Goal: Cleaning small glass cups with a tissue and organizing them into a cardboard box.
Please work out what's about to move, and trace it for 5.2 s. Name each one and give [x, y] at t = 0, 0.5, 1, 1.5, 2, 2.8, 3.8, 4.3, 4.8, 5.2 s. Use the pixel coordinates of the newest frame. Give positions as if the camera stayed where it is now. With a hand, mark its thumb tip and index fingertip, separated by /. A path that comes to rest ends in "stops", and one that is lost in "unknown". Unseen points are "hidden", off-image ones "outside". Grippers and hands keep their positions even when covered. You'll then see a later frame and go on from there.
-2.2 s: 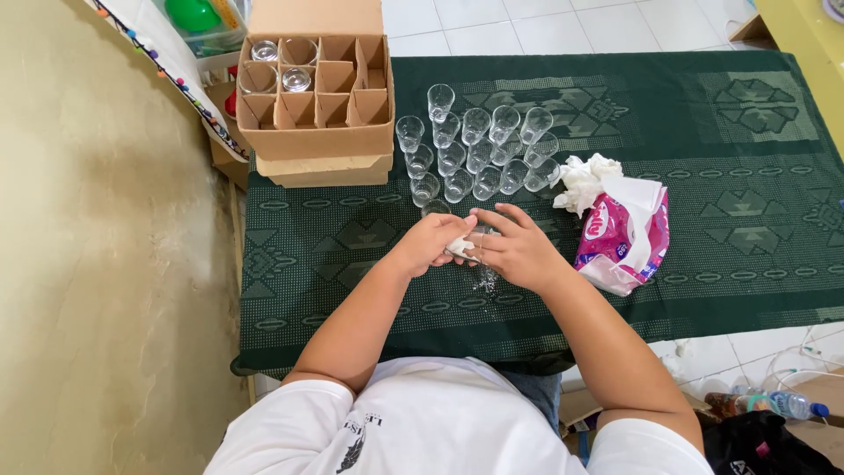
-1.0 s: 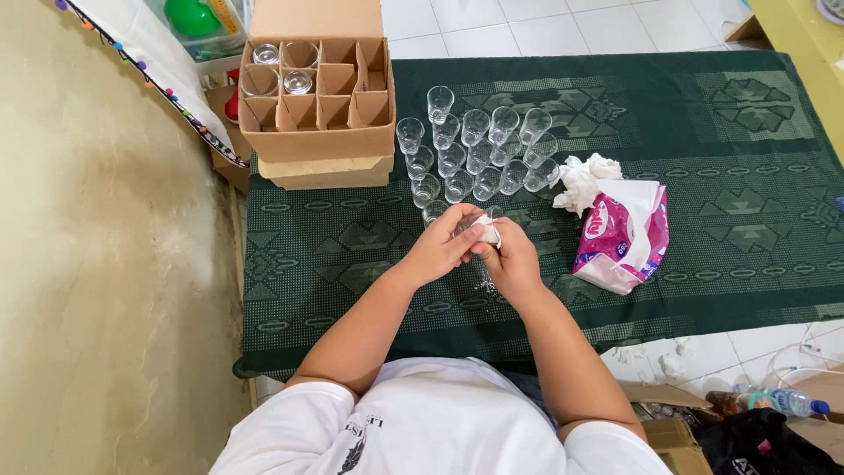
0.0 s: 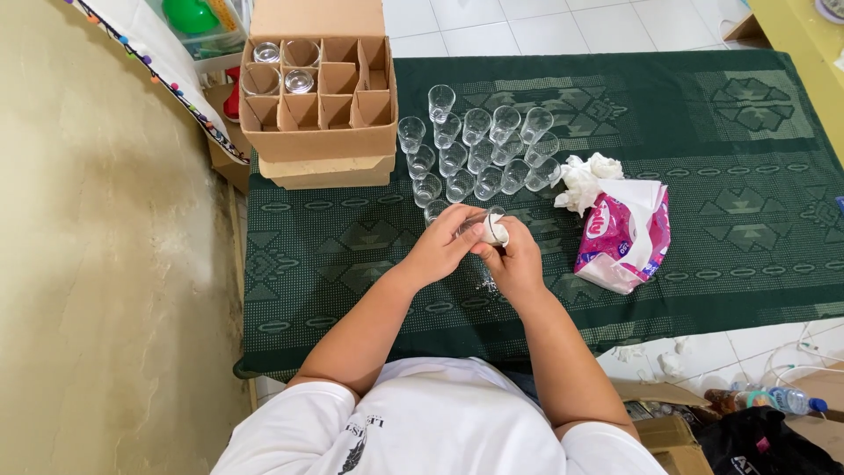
small clear glass cup: [479, 226] [477, 226] [476, 227] [477, 225] [475, 236] [467, 253] [462, 237] [463, 238] [463, 221] [456, 219]
white tissue sheet: [494, 232] [494, 231] [493, 231] [493, 229] [484, 238] [468, 260] [464, 231] [464, 241] [491, 224] [527, 187]
left hand: [482, 229]/[487, 214] [488, 236]/[487, 208] [486, 235]/[487, 210] [486, 235]/[486, 209] [478, 221]/[485, 218] [475, 235]/[478, 247] [480, 241]/[475, 219] [472, 218]/[468, 225] [475, 235]/[477, 196] [472, 255]/[460, 193]
right hand: [466, 247]/[485, 232] [467, 247]/[486, 234] [467, 246]/[485, 232] [468, 245]/[486, 232] [460, 259]/[480, 242] [460, 279]/[469, 263] [466, 271]/[452, 252] [461, 256]/[455, 242] [490, 240]/[485, 216] [530, 207]/[551, 178]

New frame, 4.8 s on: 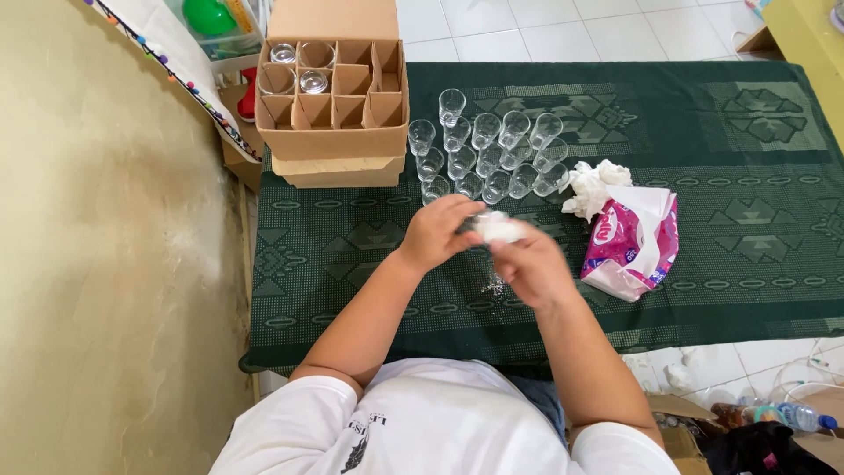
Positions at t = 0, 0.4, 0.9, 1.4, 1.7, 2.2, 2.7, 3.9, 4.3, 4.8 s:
small clear glass cup: [470, 224] [463, 222] [487, 244] [485, 244] [481, 236] [484, 213] [481, 220] hidden hidden hidden
white tissue sheet: [497, 228] [533, 192] [509, 202] [509, 215] [519, 218] [506, 221] [494, 226] [500, 212] [505, 206] [492, 218]
left hand: [481, 238]/[484, 200] [478, 258]/[468, 197] [507, 264]/[499, 218] [498, 262]/[492, 217] [497, 253]/[484, 211] [482, 237]/[480, 194] [477, 233]/[475, 200] [494, 203]/[490, 202] [494, 214]/[479, 184] [477, 197]/[476, 191]
right hand: [496, 244]/[492, 220] [536, 212]/[557, 184] [529, 221]/[501, 215] [518, 221]/[493, 224] [499, 221]/[502, 220] [492, 236]/[495, 200] [480, 238]/[489, 210] [496, 222]/[516, 207] [527, 215]/[543, 207] [507, 226]/[532, 194]

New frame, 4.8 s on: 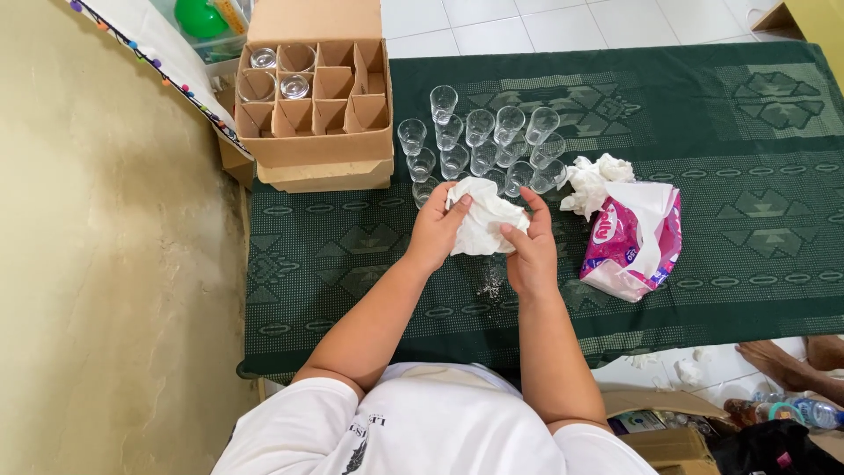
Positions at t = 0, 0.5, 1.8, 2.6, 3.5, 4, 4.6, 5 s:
white tissue sheet: [484, 218] [488, 225] [505, 196] [371, 84] [396, 70] [390, 73] [384, 65] [381, 63]
small clear glass cup: [294, 87] [294, 87] [294, 87] [294, 87] [294, 87] [290, 84] [285, 76] [284, 73]
left hand: [467, 196]/[467, 189] [475, 207]/[476, 216] [443, 178]/[443, 170] [295, 78]/[293, 72] [311, 102]/[311, 85] [317, 99]/[305, 79] [312, 89]/[305, 65] [312, 84]/[306, 64]
right hand: [500, 225]/[525, 191] [516, 214]/[526, 200] [555, 196]/[553, 189] [377, 67]/[353, 52] [344, 110]/[342, 90] [320, 102]/[332, 85] [321, 92]/[333, 70] [320, 90]/[331, 72]

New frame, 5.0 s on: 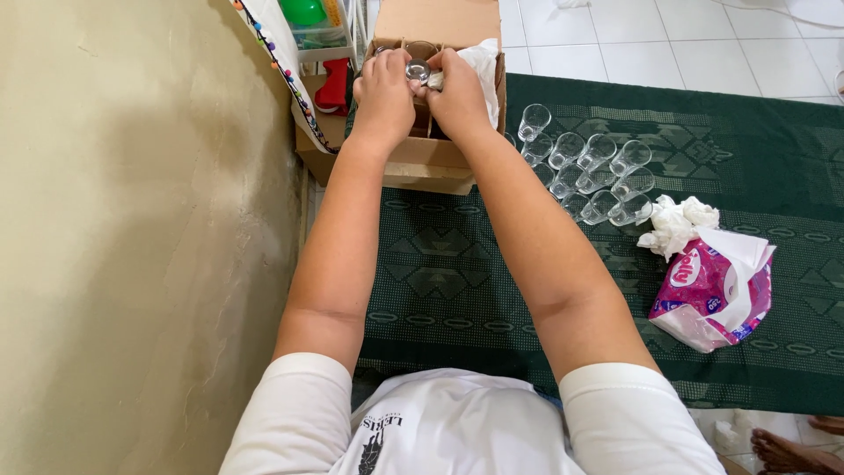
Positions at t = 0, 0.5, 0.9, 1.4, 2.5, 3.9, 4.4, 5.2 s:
white tissue sheet: [483, 70] [481, 68] [479, 68] [480, 67] [486, 67] [479, 78] [464, 91] [478, 104]
small clear glass cup: [417, 71] [418, 67] [418, 65] [420, 62] [432, 57] [428, 76] [438, 87] [467, 142]
left hand: [410, 80]/[408, 59] [412, 76]/[408, 55] [412, 72]/[407, 51] [418, 71]/[410, 49] [415, 104]/[408, 49] [424, 103]/[411, 62] [429, 113]/[426, 65] [455, 154]/[455, 112]
right hand: [416, 87]/[431, 71] [417, 80]/[431, 64] [425, 84]/[432, 59] [420, 93]/[423, 49] [426, 66]/[441, 39] [446, 77]/[438, 43] [453, 89]/[448, 54] [474, 139]/[480, 105]

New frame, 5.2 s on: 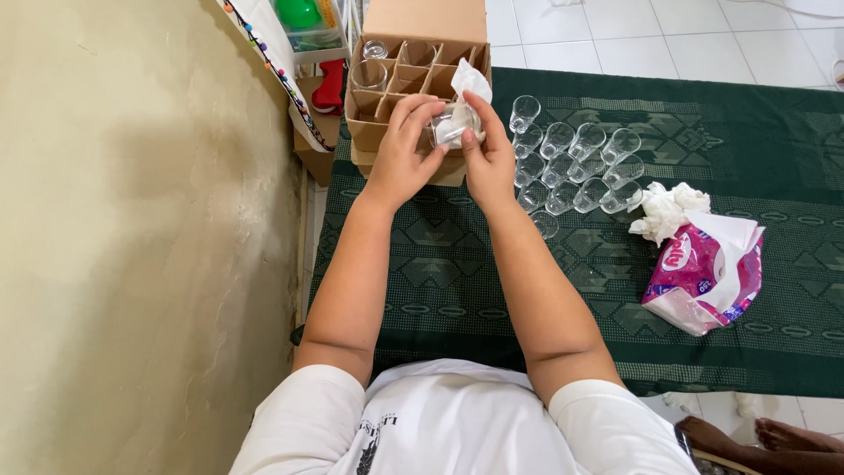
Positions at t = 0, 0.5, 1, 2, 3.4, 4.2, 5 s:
white tissue sheet: [468, 95] [480, 124] [473, 208] [540, 254] [588, 218] [581, 213] [560, 224]
small clear glass cup: [452, 127] [461, 166] [469, 224] [524, 229] [567, 238] [554, 234] [544, 237]
left hand: [447, 145]/[444, 103] [455, 186]/[458, 148] [472, 242]/[458, 192] [534, 242]/[520, 208] [553, 240]/[558, 228] [558, 243]/[556, 225] [552, 243]/[541, 224]
right hand: [465, 130]/[469, 96] [471, 173]/[479, 141] [483, 230]/[490, 202] [554, 259]/[559, 251] [597, 247]/[593, 217] [579, 245]/[592, 221] [579, 248]/[571, 231]

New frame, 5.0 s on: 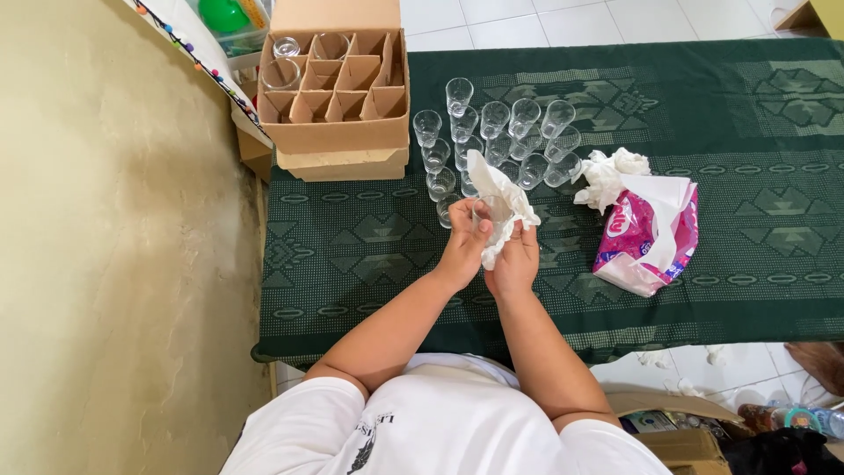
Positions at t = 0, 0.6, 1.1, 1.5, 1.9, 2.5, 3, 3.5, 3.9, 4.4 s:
white tissue sheet: [502, 203] [502, 202] [503, 202] [502, 203] [502, 204] [504, 202] [505, 203] [506, 208] [517, 217] [515, 219]
small clear glass cup: [485, 218] [487, 217] [488, 219] [487, 219] [487, 217] [489, 215] [492, 215] [489, 218] [499, 230] [495, 224]
left hand: [487, 222]/[478, 205] [476, 221]/[489, 206] [469, 215]/[476, 201] [470, 215]/[474, 203] [472, 213]/[475, 204] [470, 217]/[479, 202] [477, 221]/[494, 202] [464, 209]/[478, 202] [513, 237]/[507, 217] [493, 224]/[491, 203]
right hand: [523, 224]/[514, 209] [522, 224]/[514, 206] [522, 224]/[515, 206] [521, 225]/[511, 208] [519, 222]/[509, 208] [520, 223]/[511, 208] [518, 228]/[516, 208] [521, 228]/[515, 207] [538, 218]/[516, 202] [522, 233]/[503, 233]

